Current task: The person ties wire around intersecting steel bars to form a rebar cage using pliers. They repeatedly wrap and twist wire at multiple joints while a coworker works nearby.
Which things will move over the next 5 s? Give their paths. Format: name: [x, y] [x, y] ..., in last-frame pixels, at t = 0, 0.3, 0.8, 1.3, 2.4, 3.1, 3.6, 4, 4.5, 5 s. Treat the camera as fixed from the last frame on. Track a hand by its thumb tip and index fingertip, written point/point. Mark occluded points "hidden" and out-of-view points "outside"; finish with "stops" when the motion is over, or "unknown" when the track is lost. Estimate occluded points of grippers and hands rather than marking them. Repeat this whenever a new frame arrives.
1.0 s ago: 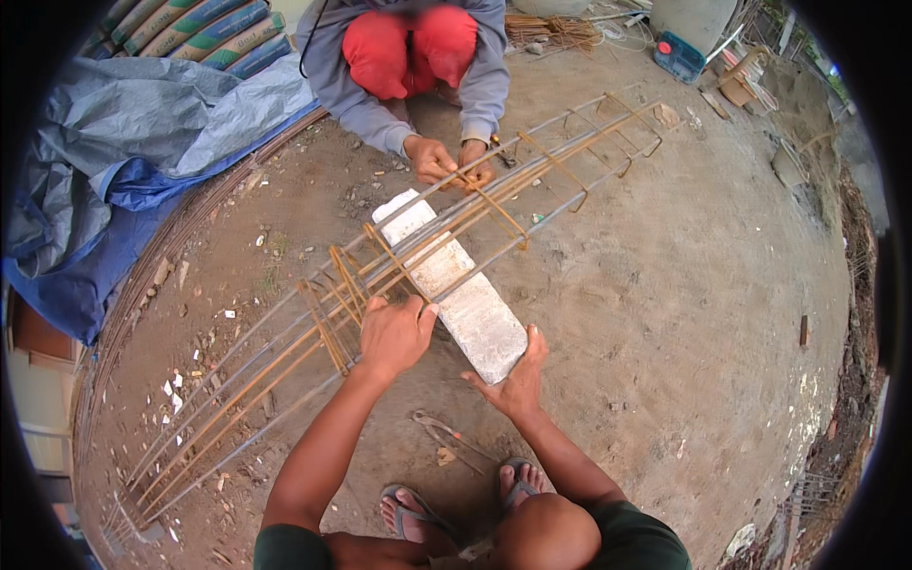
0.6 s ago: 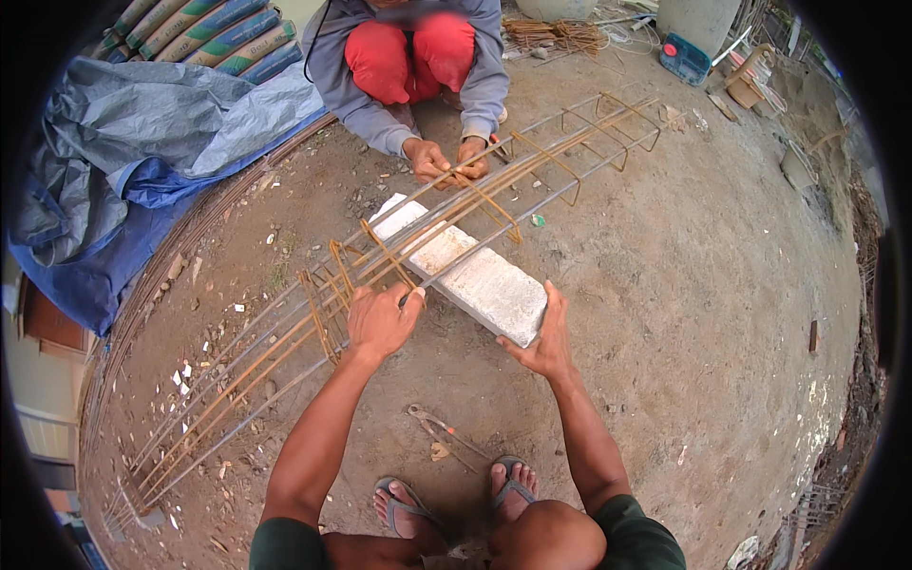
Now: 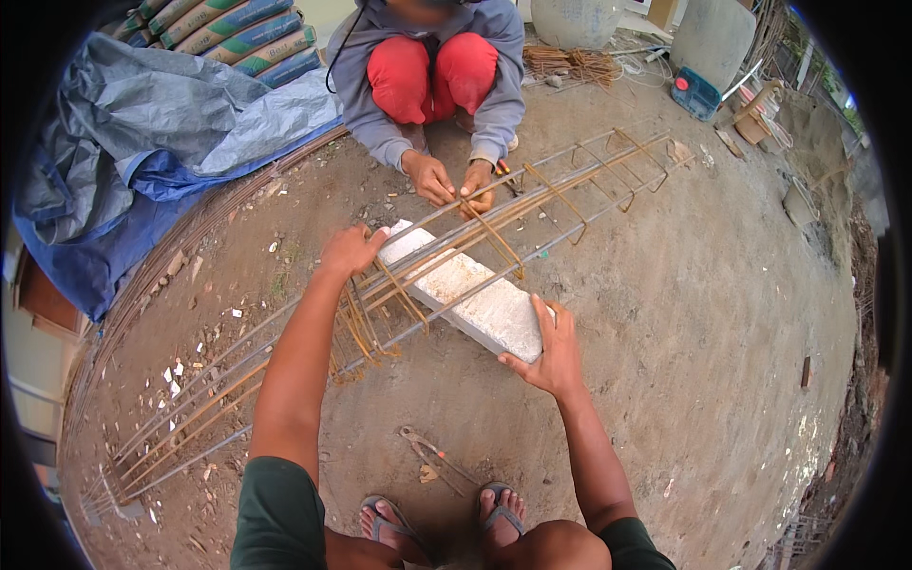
long steel rebar cage: [388, 299] [385, 299] [388, 305] [388, 307] [373, 313] [388, 301] [383, 297] stops
thin tie wire: hidden hidden hidden hidden [441, 455] [470, 404] [454, 370] [442, 360] [438, 339] [444, 350]
left hand: [384, 235]/[365, 239] [394, 260]/[374, 268] [405, 256]/[374, 268] [411, 250]/[371, 259] [444, 327]/[432, 328] [457, 322]/[443, 322] [448, 324]/[421, 302] [448, 323]/[415, 303] [448, 323]/[428, 323] [447, 321]/[439, 324]
right hand: [499, 360]/[536, 296] [501, 361]/[538, 302] [484, 374]/[536, 331] [473, 374]/[534, 337] [442, 449]/[443, 443] [475, 408]/[469, 407] [456, 371]/[450, 371] [444, 366]/[438, 367] [438, 339]/[429, 339] [442, 359]/[434, 360]

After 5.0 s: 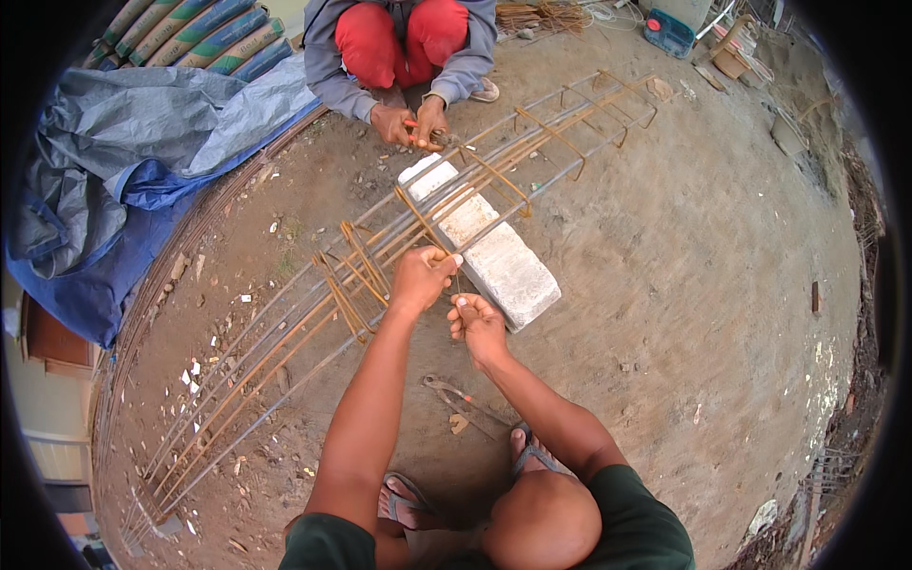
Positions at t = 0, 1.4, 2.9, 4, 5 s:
thin tie wire: [459, 289] [470, 261] [464, 256] [459, 257] [473, 285]
left hand: [458, 259]/[451, 265] [464, 261]/[458, 263] [461, 252]/[457, 261] [460, 257]/[460, 259] [471, 246]/[467, 254]
right hand: [459, 299]/[451, 302] [484, 268]/[481, 260] [470, 255]/[474, 244] [462, 256]/[471, 252] [469, 312]/[482, 311]

